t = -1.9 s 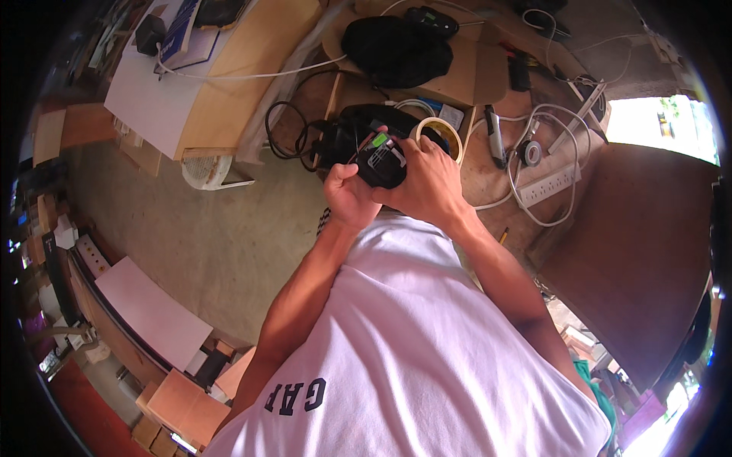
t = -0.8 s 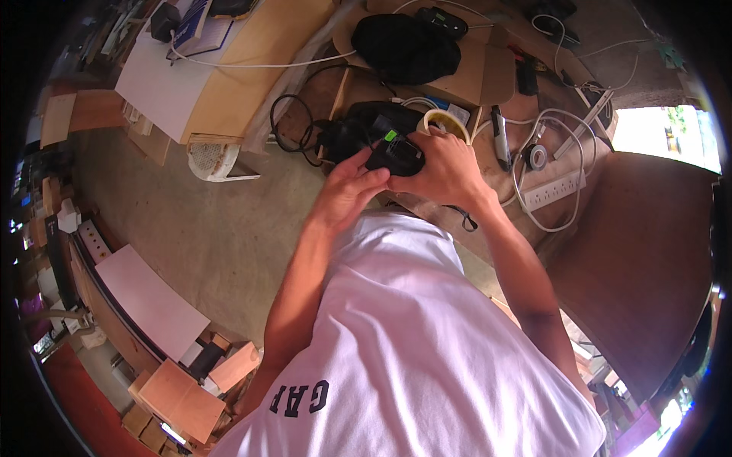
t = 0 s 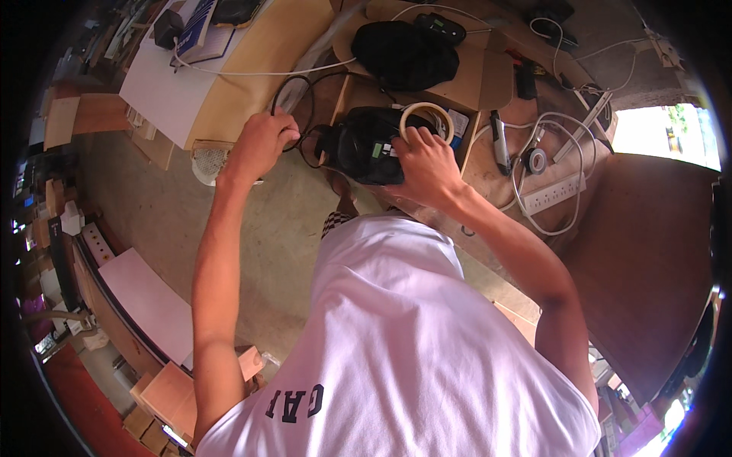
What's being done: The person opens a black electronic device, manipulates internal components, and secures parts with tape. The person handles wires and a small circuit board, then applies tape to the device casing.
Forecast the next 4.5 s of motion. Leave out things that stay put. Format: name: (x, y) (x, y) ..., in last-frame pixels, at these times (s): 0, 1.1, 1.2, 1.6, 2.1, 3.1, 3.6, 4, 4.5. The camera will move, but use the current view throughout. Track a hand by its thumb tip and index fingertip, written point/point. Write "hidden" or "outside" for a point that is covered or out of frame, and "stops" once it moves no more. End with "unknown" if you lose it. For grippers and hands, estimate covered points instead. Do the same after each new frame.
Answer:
small black electronic device with green and white labels: (387, 158) (394, 143) (395, 149) (400, 147) (392, 149) (389, 153) (392, 159) (394, 155) (396, 152)
roll of beige masking tape: (427, 127) (446, 112) (447, 108) (472, 120) (516, 211) (510, 201) stops
left hand: (296, 133)/(293, 129) (373, 174)/(383, 104) (381, 170)/(396, 108) (384, 166)/(405, 119) (377, 164)/(408, 123) (370, 168)/(406, 126) (371, 172)/(411, 132) (372, 169)/(409, 125) (373, 169)/(411, 121)
right hand: (392, 186)/(399, 147) (403, 169)/(411, 129) (403, 167)/(410, 124) (408, 170)/(440, 115) (495, 216)/(497, 201) (427, 166)/(427, 172) (438, 151)/(439, 145) stops

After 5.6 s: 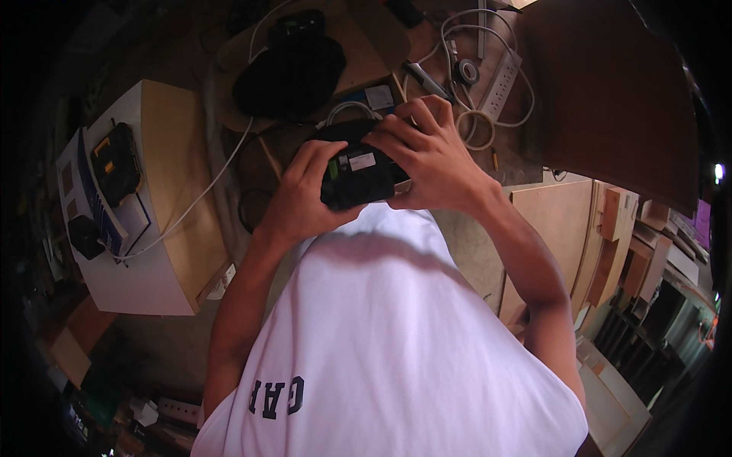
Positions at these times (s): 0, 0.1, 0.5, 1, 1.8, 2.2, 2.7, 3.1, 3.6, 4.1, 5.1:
small black electronic device with green and white labels: (358, 176) (357, 178) (360, 176) (360, 172) (349, 165) (342, 158) (309, 154) (317, 158) (319, 155) (356, 172) (355, 163)
roll of beige masking tape: (475, 129) (475, 129) (475, 129) (475, 129) (475, 129) (475, 129) (475, 129) (475, 129) (475, 129) (477, 130) (486, 116)
left hand: (357, 203)/(344, 143) (358, 204)/(342, 143) (360, 198)/(350, 140) (363, 197)/(348, 141) (358, 187)/(337, 140) (353, 182)/(326, 136) (324, 171)/(291, 135) (332, 178)/(299, 139) (333, 176)/(303, 137) (362, 195)/(345, 145) (349, 183)/(346, 136)
right hand: (396, 190)/(366, 141) (396, 191)/(366, 143) (396, 189)/(365, 139) (391, 186)/(363, 133) (373, 222)/(349, 160) (469, 134)/(480, 111) (400, 171)/(393, 159) (404, 159)/(402, 144) (474, 149)/(480, 132) (465, 151)/(468, 134) (470, 139)/(473, 129)

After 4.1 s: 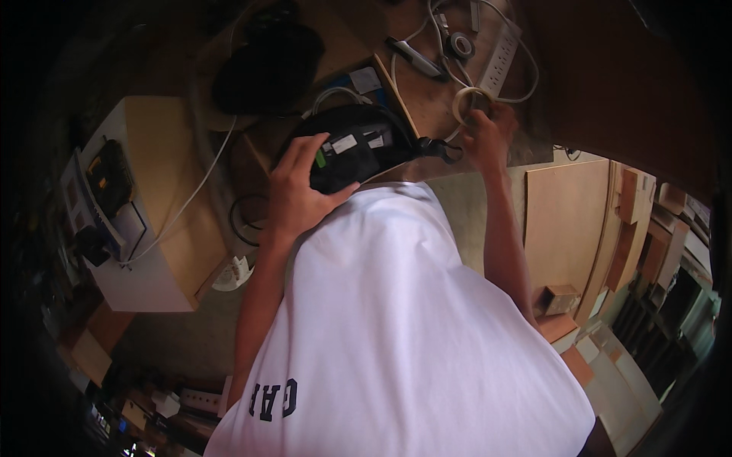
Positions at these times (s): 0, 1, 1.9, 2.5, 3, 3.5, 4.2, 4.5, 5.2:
roll of beige masking tape: (472, 107) (474, 90) (445, 102) (389, 124) (385, 141) (397, 135) (372, 126) (369, 125) (385, 190)
left hand: (350, 184)/(327, 135) (341, 171)/(330, 124) (342, 183)/(328, 128) (374, 136)/(377, 121) (360, 139)/(375, 125) (369, 169)/(378, 148) (380, 169)/(376, 147) (368, 168)/(373, 149) (437, 221)/(422, 205)
right hand: (465, 130)/(468, 112) (465, 117)/(468, 107) (446, 127)/(447, 117) (396, 160)/(390, 140) (390, 188)/(394, 172) (399, 174)/(400, 154) (400, 163)/(399, 142) (395, 144)/(400, 108) (447, 167)/(448, 162)

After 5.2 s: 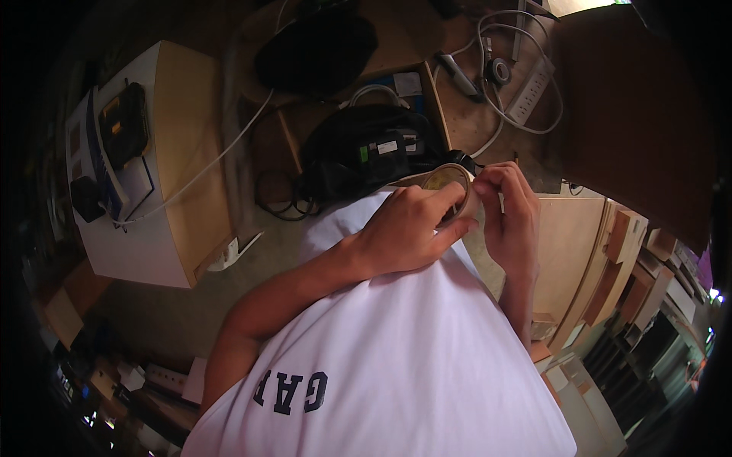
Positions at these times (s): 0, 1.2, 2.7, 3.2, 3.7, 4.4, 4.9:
roll of beige masking tape: (447, 192) (474, 167) (442, 232) (440, 233) (457, 218) (426, 186) (429, 191)
left hand: (465, 231)/(453, 214) (454, 197)/(462, 172) (393, 207)/(385, 203) (409, 221)/(412, 210) (359, 181)/(368, 118) (372, 184)/(370, 128) (372, 175)/(373, 125)
right hand: (482, 182)/(485, 178) (496, 178)/(486, 189) (424, 239)/(427, 212) (422, 238)/(426, 231) (453, 196)/(455, 190) (405, 167)/(425, 160) (406, 167)/(428, 157)

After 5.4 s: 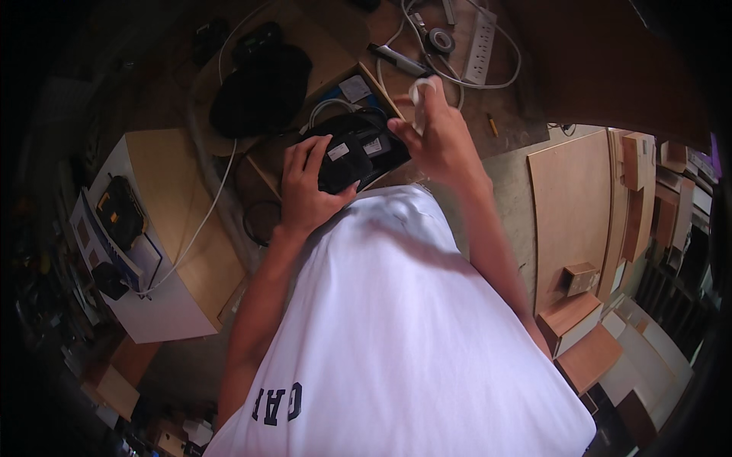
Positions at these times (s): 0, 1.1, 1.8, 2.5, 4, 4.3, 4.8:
small black electronic device with green and white labels: (341, 163) (341, 167) (338, 160) (343, 162) (352, 164) (353, 163) (342, 148)
roll of beige masking tape: (421, 120) hidden hidden (401, 160) hidden hidden (429, 130)
left hand: (348, 181)/(333, 135) (346, 185)/(331, 139) (348, 184)/(330, 137) (355, 182)/(326, 133) (353, 183)/(342, 138) (352, 183)/(341, 138) (350, 165)/(325, 128)
right hand: (391, 124)/(411, 96) (365, 114)/(353, 97) (372, 174)/(346, 120) (367, 134)/(394, 116) (383, 115)/(381, 96) (383, 120)/(386, 99) (408, 91)/(414, 94)

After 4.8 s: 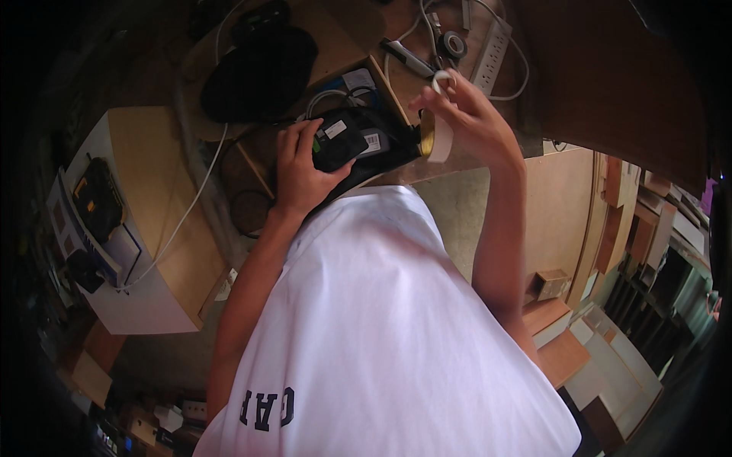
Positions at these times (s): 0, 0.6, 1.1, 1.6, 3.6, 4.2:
small black electronic device with green and white labels: (339, 142) (345, 143) (349, 144) (353, 151) (343, 163) (343, 157)
roll of beige masking tape: (435, 136) (407, 172) (424, 197) (401, 187) (369, 163) (375, 163)
left hand: (344, 160)/(324, 119) (350, 161)/(330, 120) (351, 161)/(331, 120) (354, 169)/(334, 117) (354, 168)/(338, 130) (350, 160)/(339, 126)
right hand: (420, 94)/(424, 96) (417, 152)/(416, 157) (404, 139)/(406, 152) (356, 123)/(377, 144) (351, 169)/(369, 131) (356, 166)/(372, 136)

